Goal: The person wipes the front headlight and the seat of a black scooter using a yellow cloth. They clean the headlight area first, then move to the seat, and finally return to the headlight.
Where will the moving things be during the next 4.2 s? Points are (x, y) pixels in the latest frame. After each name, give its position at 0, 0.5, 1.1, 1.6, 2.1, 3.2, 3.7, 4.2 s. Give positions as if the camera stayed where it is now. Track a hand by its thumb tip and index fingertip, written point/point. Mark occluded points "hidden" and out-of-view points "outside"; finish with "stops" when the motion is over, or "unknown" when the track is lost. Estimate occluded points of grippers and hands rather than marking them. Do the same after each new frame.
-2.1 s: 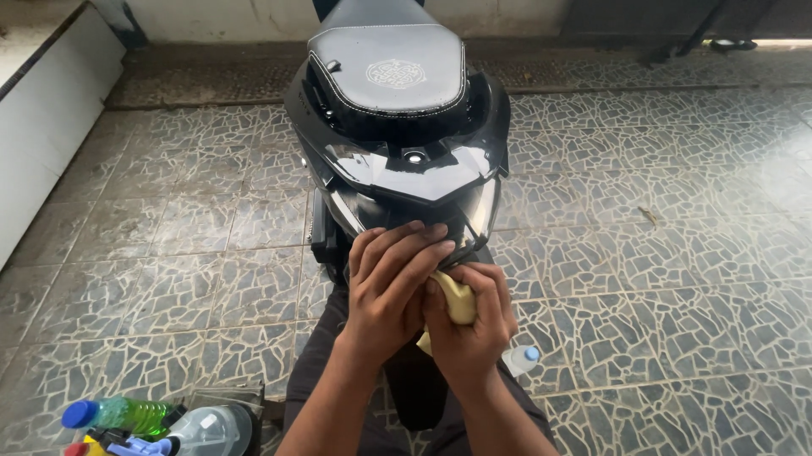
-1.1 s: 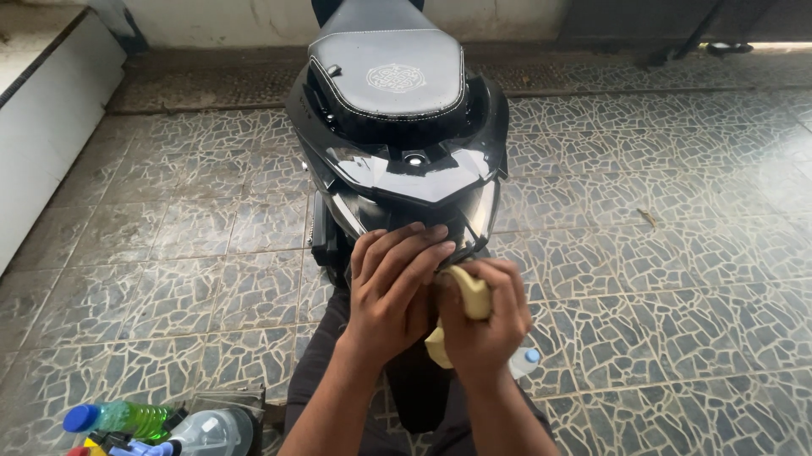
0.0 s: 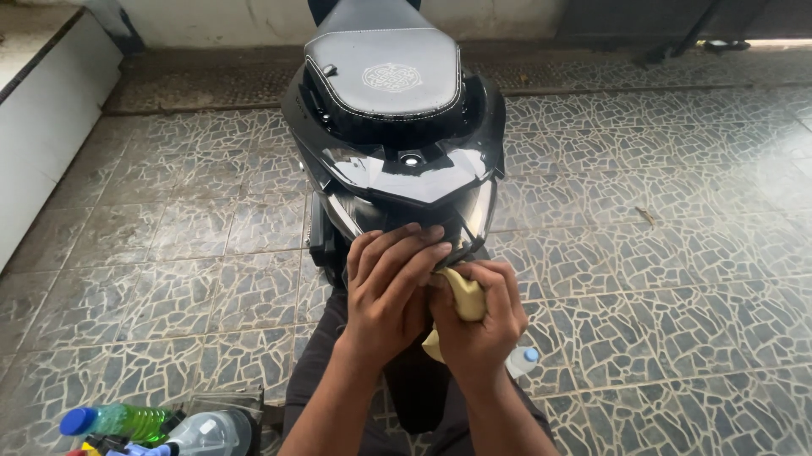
left hand: (423, 274)/(446, 249) (421, 276)/(446, 249) (423, 279)/(445, 248) (426, 275)/(446, 248) (426, 280)/(448, 247) (468, 257)/(447, 244) (448, 266)/(451, 247) (476, 253)/(448, 247)
right hand: (442, 276)/(458, 274) (453, 281)/(460, 280) (445, 274)/(453, 273) (438, 278)/(451, 278) (438, 280)/(450, 280) (452, 281)/(453, 228) (447, 284)/(459, 234) (446, 280)/(458, 233)

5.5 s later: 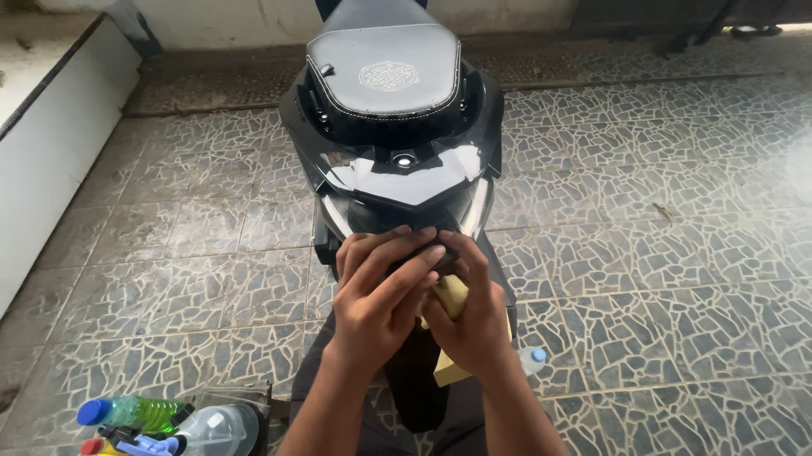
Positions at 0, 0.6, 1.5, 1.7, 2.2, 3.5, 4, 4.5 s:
left hand: (437, 272)/(444, 247) (453, 263)/(436, 251) stops

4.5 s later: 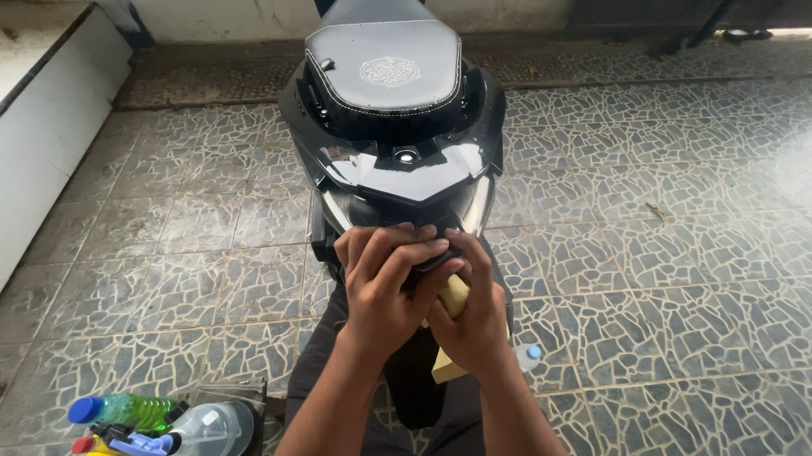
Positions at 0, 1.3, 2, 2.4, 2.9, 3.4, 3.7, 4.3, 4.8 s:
left hand: (458, 259)/(446, 240) (458, 258)/(446, 239) (455, 257)/(446, 238) (456, 256)/(444, 237) (454, 257)/(445, 232) (448, 263)/(449, 236) (444, 265)/(447, 235) (437, 265)/(446, 234) (436, 264)/(443, 234)

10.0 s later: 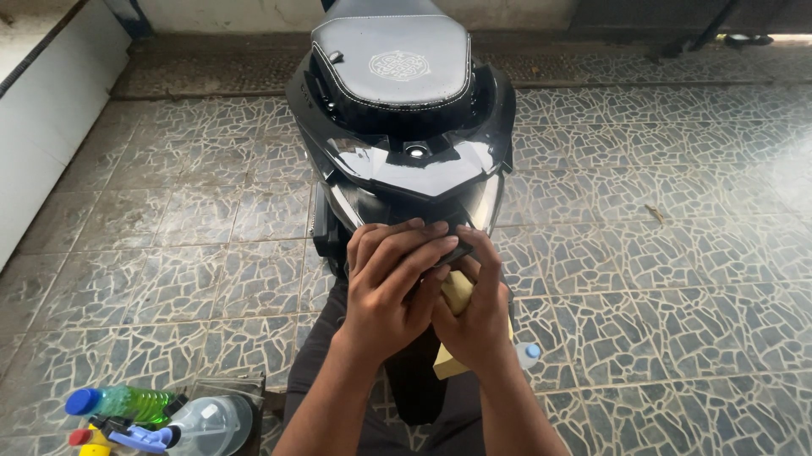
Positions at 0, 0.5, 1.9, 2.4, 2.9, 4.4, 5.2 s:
left hand: (449, 264)/(454, 238) (451, 263)/(456, 239) (451, 262)/(454, 237) (452, 264)/(456, 239) (453, 264)/(456, 238) (450, 264)/(454, 239) (423, 267)/(450, 243)
right hand: (442, 285)/(468, 231) (445, 284)/(469, 234) (440, 285)/(465, 231) (441, 284)/(465, 232) (441, 290)/(466, 232) (441, 288)/(465, 232) (441, 274)/(459, 276)

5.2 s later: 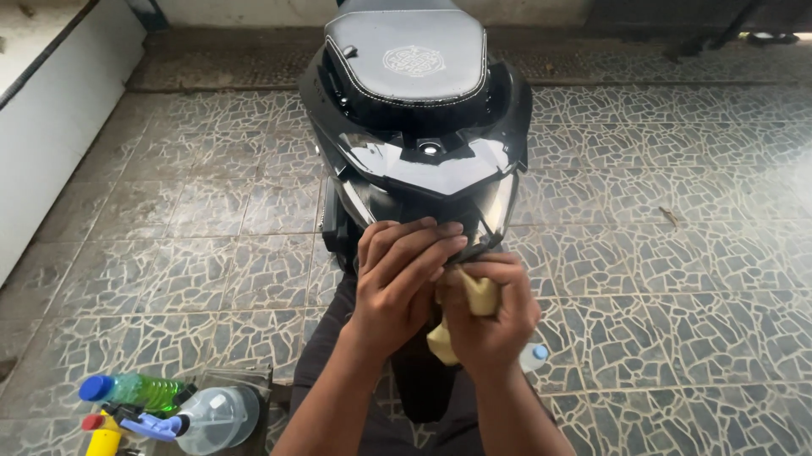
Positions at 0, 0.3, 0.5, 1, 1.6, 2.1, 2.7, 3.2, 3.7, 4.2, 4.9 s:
left hand: (433, 263)/(461, 241) (440, 265)/(460, 245) (440, 265)/(460, 244) (433, 277)/(458, 244) (438, 267)/(461, 246) (442, 270)/(461, 247) (442, 271)/(461, 247) (449, 269)/(460, 247) (450, 268)/(459, 247) (448, 266)/(458, 245) (445, 273)/(463, 244)
right hand: (450, 272)/(469, 274) (452, 267)/(468, 271) (454, 271)/(468, 276) (471, 292)/(478, 261) (462, 286)/(458, 234) (458, 294)/(458, 239) (458, 294)/(457, 239) (458, 294)/(457, 240) (458, 294)/(459, 240) (453, 281)/(452, 231) (467, 267)/(457, 222)

